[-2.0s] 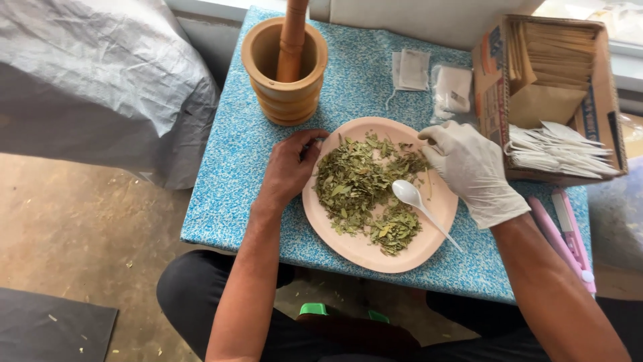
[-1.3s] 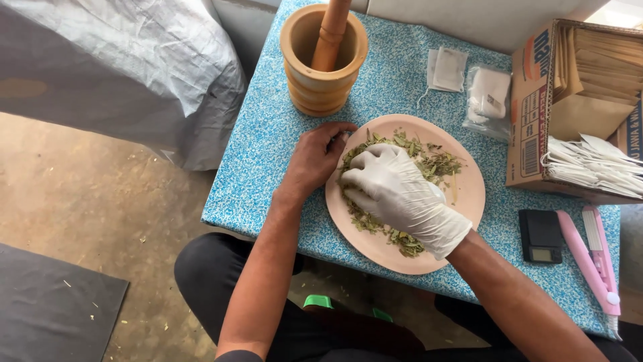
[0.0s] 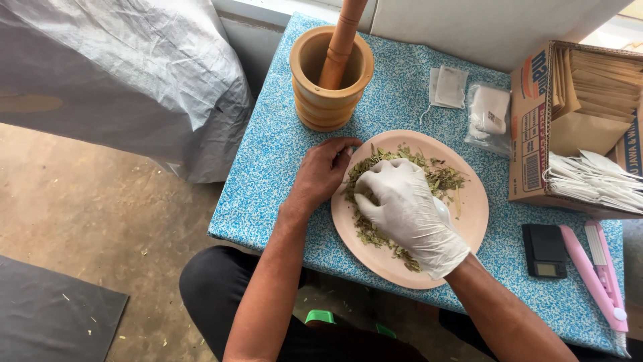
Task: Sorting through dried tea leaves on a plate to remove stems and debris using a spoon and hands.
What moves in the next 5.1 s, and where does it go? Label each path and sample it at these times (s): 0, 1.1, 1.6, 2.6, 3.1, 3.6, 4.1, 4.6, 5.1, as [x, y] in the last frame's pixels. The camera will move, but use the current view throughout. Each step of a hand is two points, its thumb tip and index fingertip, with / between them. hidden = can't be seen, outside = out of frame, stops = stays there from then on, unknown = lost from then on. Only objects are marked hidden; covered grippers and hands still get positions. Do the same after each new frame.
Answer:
right hand: [353, 197]/[362, 195] [356, 205]/[366, 194] [361, 201]/[367, 197] [415, 179]/[417, 174] [368, 226]/[373, 218] [373, 221]/[377, 214] [405, 192]/[405, 192] [449, 165]/[454, 161] [387, 216]/[379, 201]

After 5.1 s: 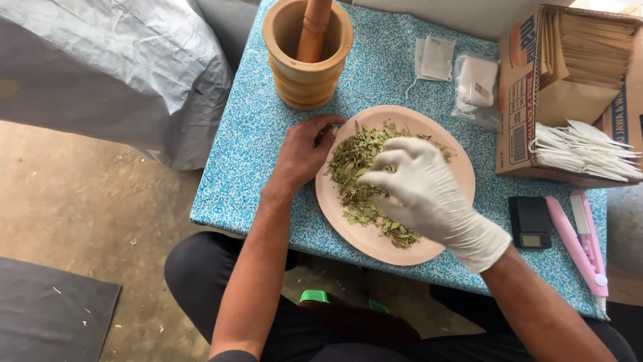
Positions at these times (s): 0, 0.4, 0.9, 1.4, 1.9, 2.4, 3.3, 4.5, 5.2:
right hand: [373, 194]/[364, 180] [347, 198]/[350, 191] [380, 174]/[382, 165] [435, 128]/[437, 124] [378, 180]/[370, 174] [353, 195]/[358, 188] [378, 172]/[375, 166] [375, 145]/[365, 138] [365, 149]/[367, 146]

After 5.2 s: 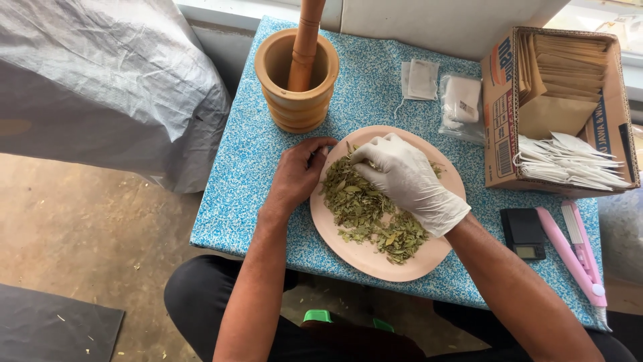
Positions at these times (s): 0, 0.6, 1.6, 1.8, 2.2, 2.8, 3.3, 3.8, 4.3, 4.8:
white plastic spoon: [419, 204] [419, 204] [422, 195] [422, 195] [422, 195] [420, 195] [413, 181] [409, 204] [412, 189] [412, 227]
left hand: [321, 142]/[336, 134] [317, 141]/[328, 132] [338, 133]/[347, 125] stops
right hand: [356, 168]/[358, 165] [420, 153]/[419, 147] [435, 195]/[437, 195] [434, 191]/[433, 191] [434, 168]/[433, 161] [434, 214]/[444, 204] [433, 196]/[430, 185] [433, 214]/[426, 209] [433, 198]/[431, 196] [439, 222]/[437, 222]

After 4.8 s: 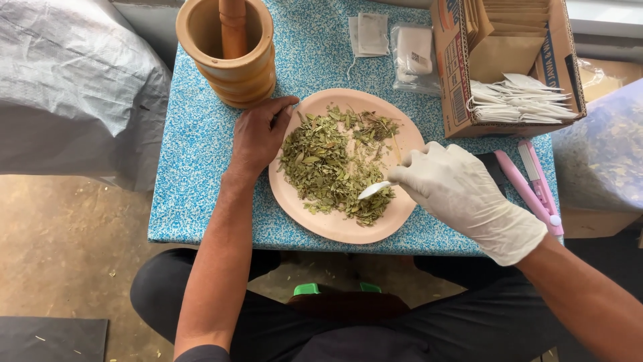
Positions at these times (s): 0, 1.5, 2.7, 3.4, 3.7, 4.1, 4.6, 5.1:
white plastic spoon: [377, 188] [374, 168] [374, 167] [374, 167] [383, 135] [370, 142] [386, 145] [366, 157]
right hand: [401, 179]/[399, 180] [394, 179]/[393, 170] [390, 124]/[397, 121] [396, 178]/[400, 170] [406, 150]/[409, 142] [392, 152]/[395, 147] [411, 156]/[414, 153] [394, 157]/[390, 155]

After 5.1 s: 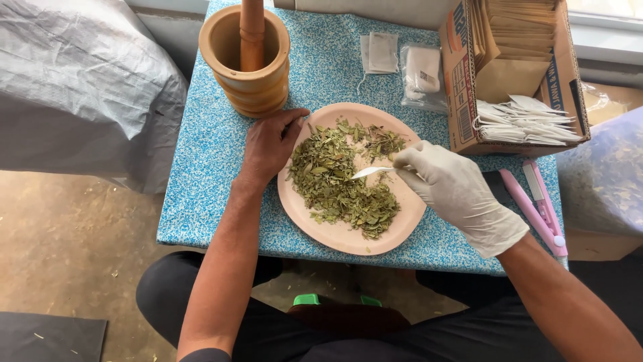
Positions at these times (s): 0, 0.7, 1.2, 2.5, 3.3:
white plastic spoon: [373, 171] [354, 196] [365, 190] [360, 191] [369, 200]
right hand: [400, 172]/[396, 170] [381, 184]/[376, 188] [386, 178]/[383, 181] [382, 180]/[379, 182] [385, 191]/[384, 186]

